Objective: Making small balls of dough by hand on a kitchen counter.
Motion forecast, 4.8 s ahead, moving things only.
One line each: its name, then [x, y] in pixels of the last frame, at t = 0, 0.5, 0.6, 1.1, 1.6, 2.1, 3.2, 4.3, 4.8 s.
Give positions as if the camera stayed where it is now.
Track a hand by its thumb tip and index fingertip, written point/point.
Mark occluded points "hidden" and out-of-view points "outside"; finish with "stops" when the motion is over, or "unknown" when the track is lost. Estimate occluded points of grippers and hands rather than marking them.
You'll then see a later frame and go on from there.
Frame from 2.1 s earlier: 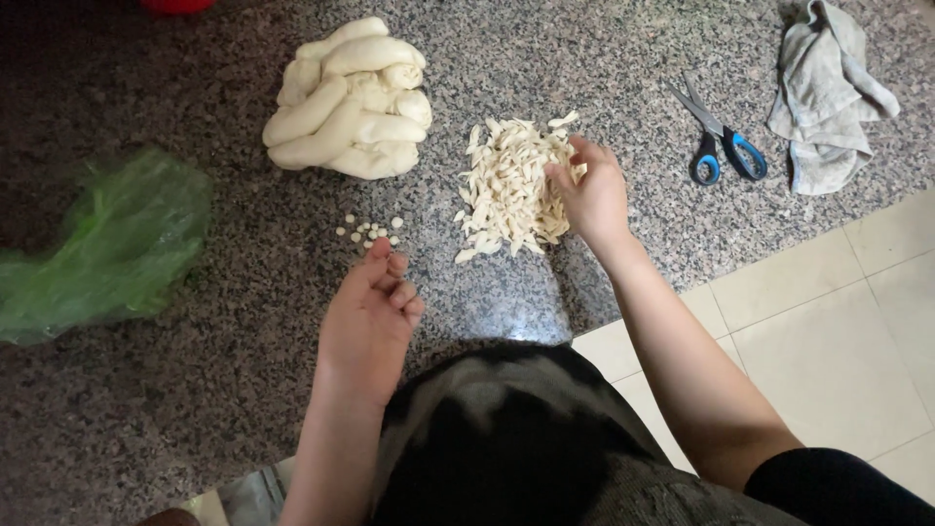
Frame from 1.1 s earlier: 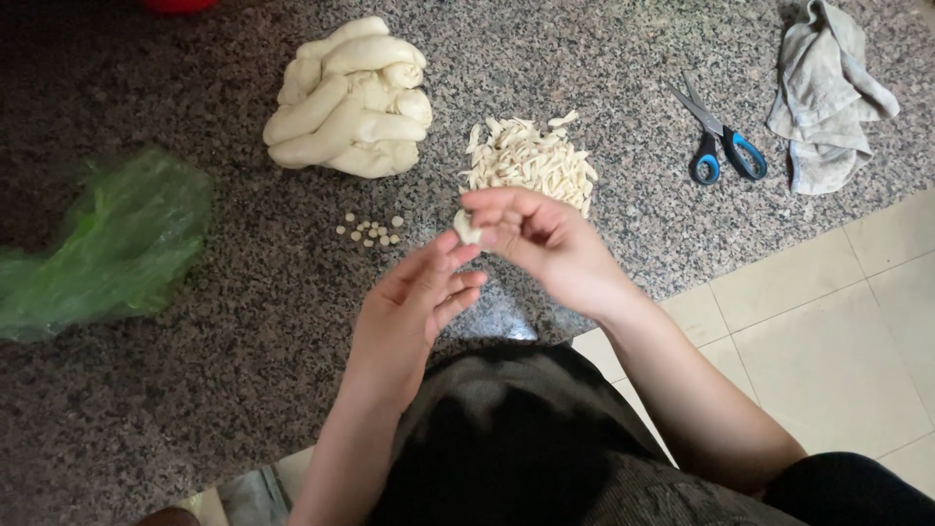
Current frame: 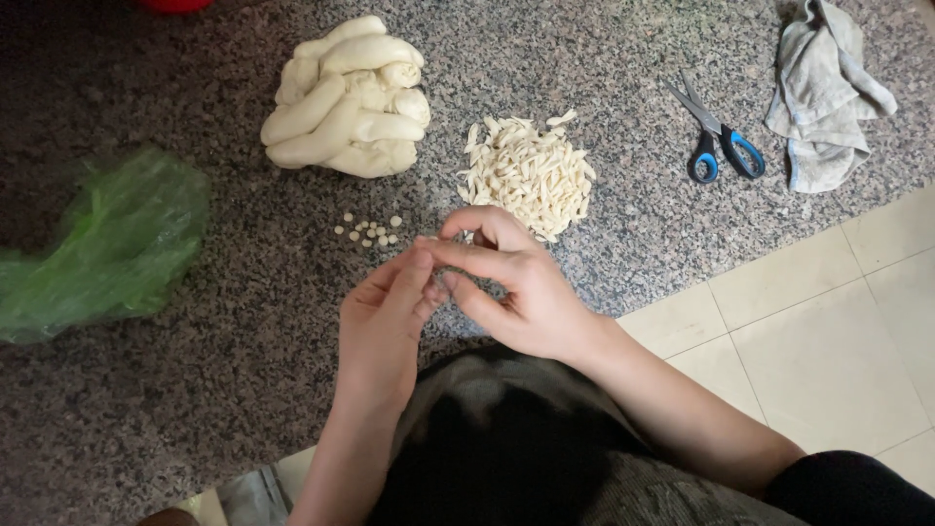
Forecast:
left hand: [423, 258]/[436, 250] [437, 268]/[438, 246] [436, 264]/[441, 241] [421, 262]/[413, 246] [425, 256]/[449, 260] [424, 254]/[429, 250] [414, 256]/[447, 257] [430, 260]/[434, 258] [448, 265]/[437, 242]
right hand: [449, 275]/[420, 250] [452, 266]/[449, 248] [457, 258]/[453, 245] [457, 274]/[446, 262] [453, 263]/[445, 253] [457, 261]/[440, 252] [447, 268]/[441, 262] [463, 275]/[443, 253] [454, 260]/[443, 249]

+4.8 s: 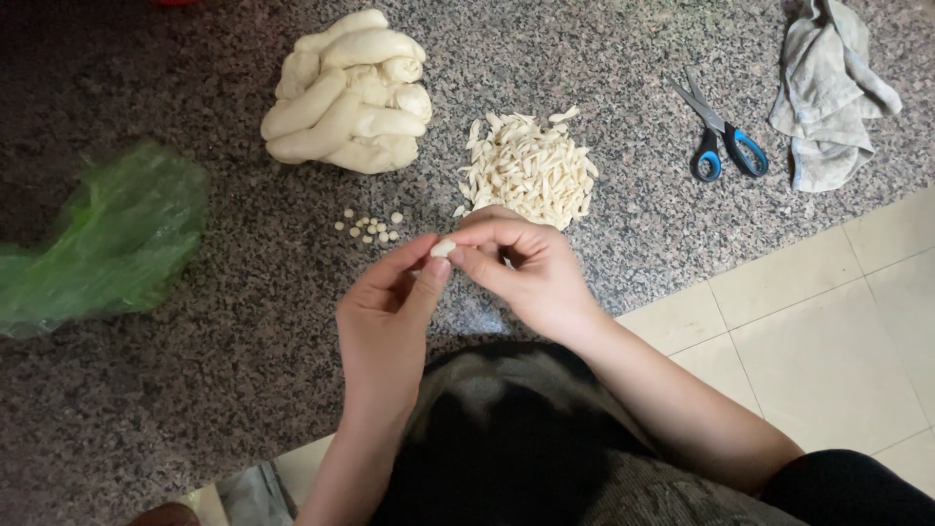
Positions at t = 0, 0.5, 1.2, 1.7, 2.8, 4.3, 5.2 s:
small piece of white dough: [443, 248] [445, 251] [431, 249] [435, 257] [448, 262] [458, 276] [466, 222]
left hand: [449, 263]/[438, 240] [438, 261]/[437, 236] [435, 260]/[450, 243] [440, 266]/[461, 267] [429, 259]/[455, 271] [464, 288]/[454, 269] [470, 228]/[466, 216]
right hand: [455, 258]/[443, 247] [459, 260]/[445, 249] [446, 260]/[444, 254] [463, 248]/[447, 227] [445, 277]/[430, 248] [563, 201]/[586, 174] [532, 162]/[560, 114]

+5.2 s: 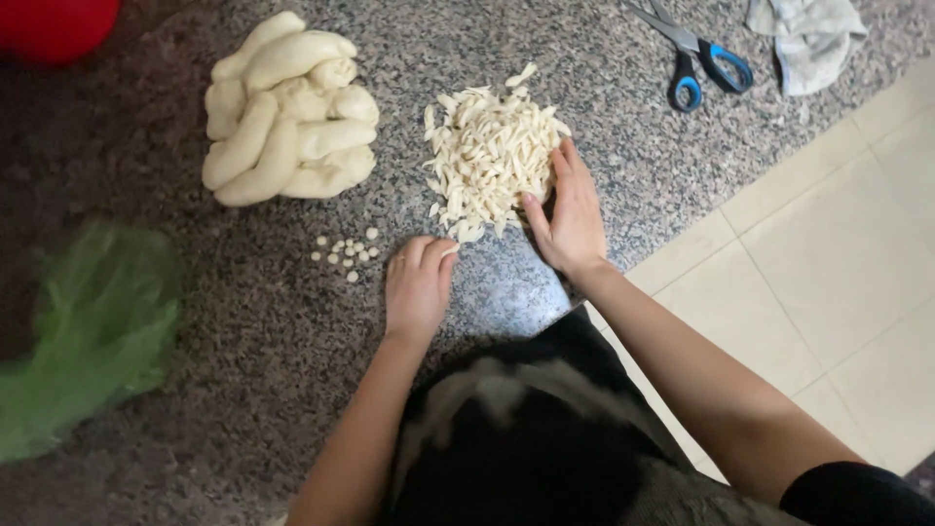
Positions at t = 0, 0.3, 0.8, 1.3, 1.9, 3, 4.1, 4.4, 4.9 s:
small piece of white dough: [451, 250] [451, 251] [439, 270] [427, 288] [453, 241] [460, 222] [452, 227] stops
left hand: [455, 257]/[452, 244] [467, 256]/[448, 265] [404, 281]/[389, 281] [435, 293]/[433, 279] [457, 246]/[445, 248] [444, 230]/[460, 216] [444, 231]/[442, 235] [449, 232]/[450, 230] [444, 231]/[453, 229]
right hand: [523, 198]/[555, 152] [518, 190]/[548, 139] [468, 264]/[521, 214] [494, 264]/[540, 220] [516, 227]/[559, 185] [523, 225]/[561, 186] [522, 227]/[561, 198] [482, 249]/[502, 221] [457, 239]/[459, 234]

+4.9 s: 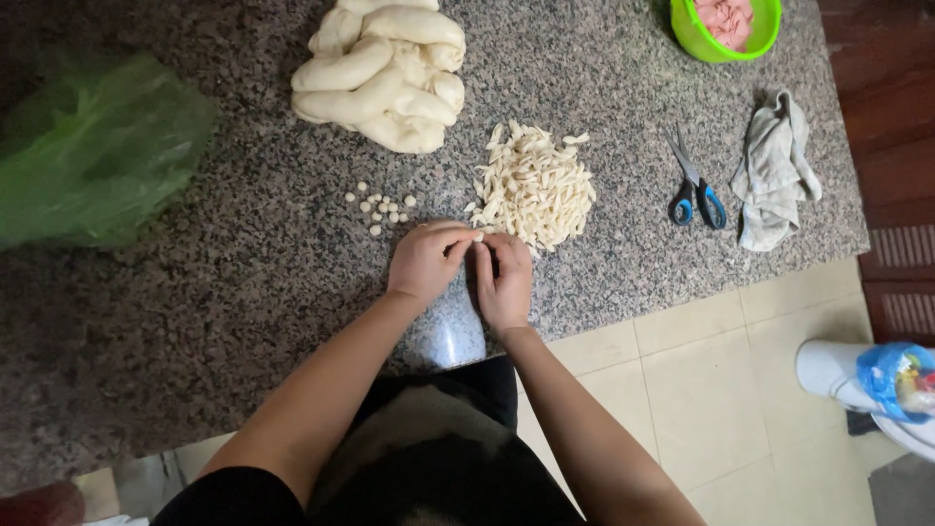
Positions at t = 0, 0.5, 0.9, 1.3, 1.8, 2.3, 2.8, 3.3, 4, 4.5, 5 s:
left hand: [466, 237]/[474, 236] [472, 235]/[480, 229] [471, 236]/[474, 214] [469, 232]/[471, 214] [474, 243]/[481, 227] [473, 241]/[485, 229] [476, 239]/[477, 234] [477, 242]/[475, 242] [474, 241]/[477, 234] [475, 243]/[491, 224] [474, 237]/[476, 212]

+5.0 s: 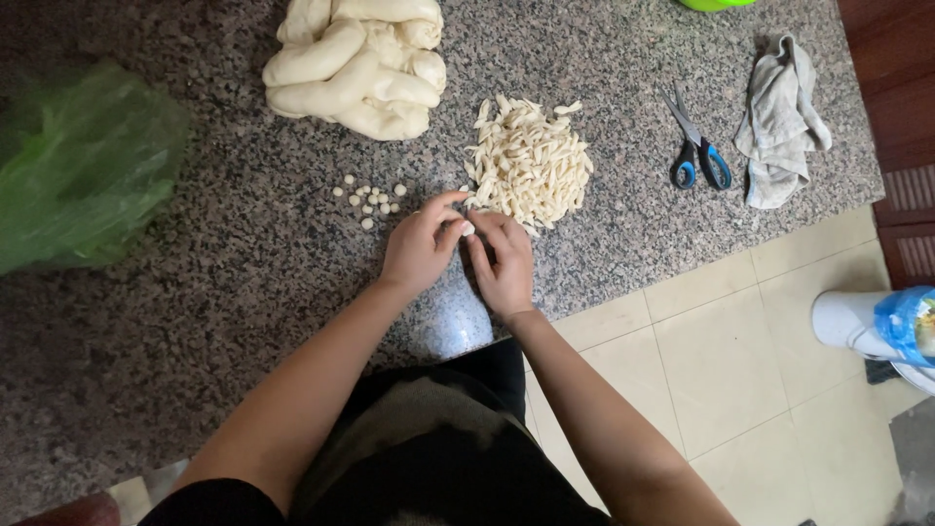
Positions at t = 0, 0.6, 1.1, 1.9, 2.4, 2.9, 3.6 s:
left hand: [461, 224]/[462, 198] [462, 222]/[475, 215] [464, 221]/[466, 226] [466, 221]/[459, 236] [469, 228]/[471, 225] [466, 223]/[468, 223] [465, 223]/[457, 230]

